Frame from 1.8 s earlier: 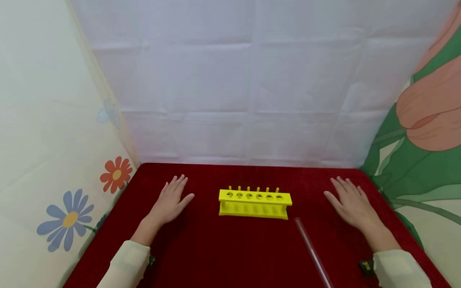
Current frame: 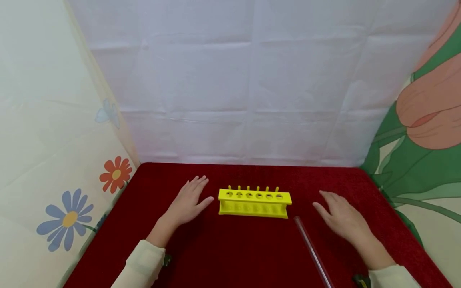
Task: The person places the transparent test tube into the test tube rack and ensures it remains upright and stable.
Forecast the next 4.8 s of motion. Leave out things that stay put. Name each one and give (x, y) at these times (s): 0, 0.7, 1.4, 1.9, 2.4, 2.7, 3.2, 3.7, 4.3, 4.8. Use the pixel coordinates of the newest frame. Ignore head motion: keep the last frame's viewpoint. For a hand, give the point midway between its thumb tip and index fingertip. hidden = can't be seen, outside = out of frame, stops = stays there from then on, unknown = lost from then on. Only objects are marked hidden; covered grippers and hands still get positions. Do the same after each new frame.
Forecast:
left hand: (220, 189) (225, 190) (230, 190) unknown
right hand: (325, 198) (323, 204) (321, 210) (318, 214) (316, 219) (315, 222) (314, 228) (313, 233) (315, 238) (315, 239)

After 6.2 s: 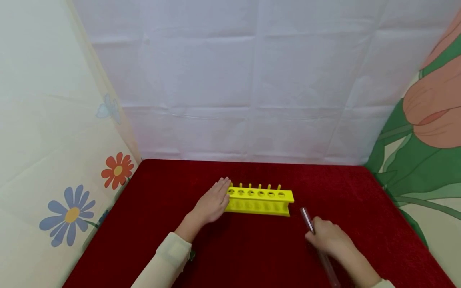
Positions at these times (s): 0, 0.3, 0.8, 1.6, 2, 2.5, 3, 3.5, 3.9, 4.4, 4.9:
transparent test tube: (319, 246) (321, 238) (323, 230) (322, 214) (322, 207) (321, 204) (320, 201) (317, 199) (314, 197) (310, 195) (307, 192)
right hand: (320, 233) (323, 225) (326, 215) (328, 201) (329, 197) (328, 194) (328, 191) (325, 189) (323, 186) (320, 183) (317, 180)

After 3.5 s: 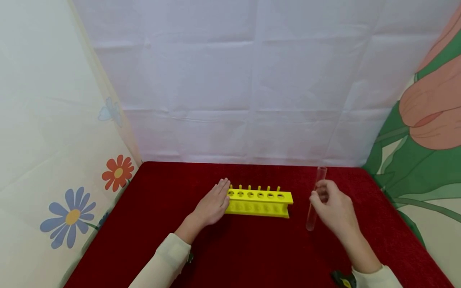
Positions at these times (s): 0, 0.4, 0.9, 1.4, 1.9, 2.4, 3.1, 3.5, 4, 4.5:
transparent test tube: (316, 200) (313, 198) (309, 195) (306, 193) (303, 190) (300, 187) (295, 185) (293, 184) (290, 182) (285, 181)
right hand: (324, 189) (322, 186) (319, 184) (315, 181) (312, 179) (308, 178) (303, 176) (300, 175) (297, 174) (292, 172)

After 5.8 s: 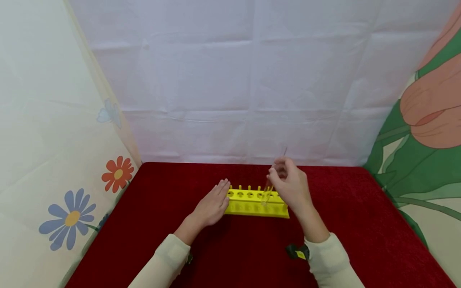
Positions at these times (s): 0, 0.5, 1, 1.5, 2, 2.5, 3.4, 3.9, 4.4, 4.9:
transparent test tube: (273, 178) (268, 176) (266, 174) (262, 173) (257, 171) (252, 171) (246, 170) (243, 170) (240, 170) (239, 170)
right hand: (281, 167) (276, 166) (273, 166) (269, 165) (263, 165) (258, 163) (253, 163) (250, 162) stops

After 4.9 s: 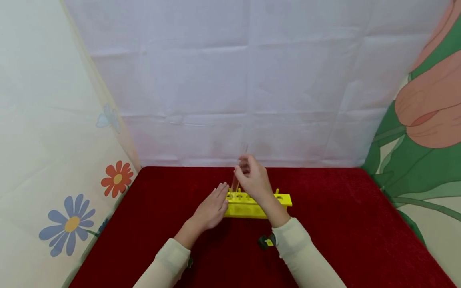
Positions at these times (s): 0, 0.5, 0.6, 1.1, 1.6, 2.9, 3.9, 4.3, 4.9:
transparent test tube: (238, 172) (237, 172) (237, 172) (236, 172) (235, 173) (233, 176) (233, 179) stops
right hand: (246, 163) (244, 164) (244, 164) (242, 164) (242, 166) (239, 169) (239, 173) stops

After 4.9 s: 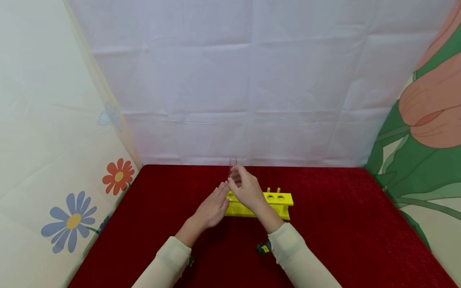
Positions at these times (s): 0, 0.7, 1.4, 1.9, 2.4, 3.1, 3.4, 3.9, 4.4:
right hand: (239, 175) (238, 177) (238, 179) (238, 180) (238, 181) (238, 183) stops

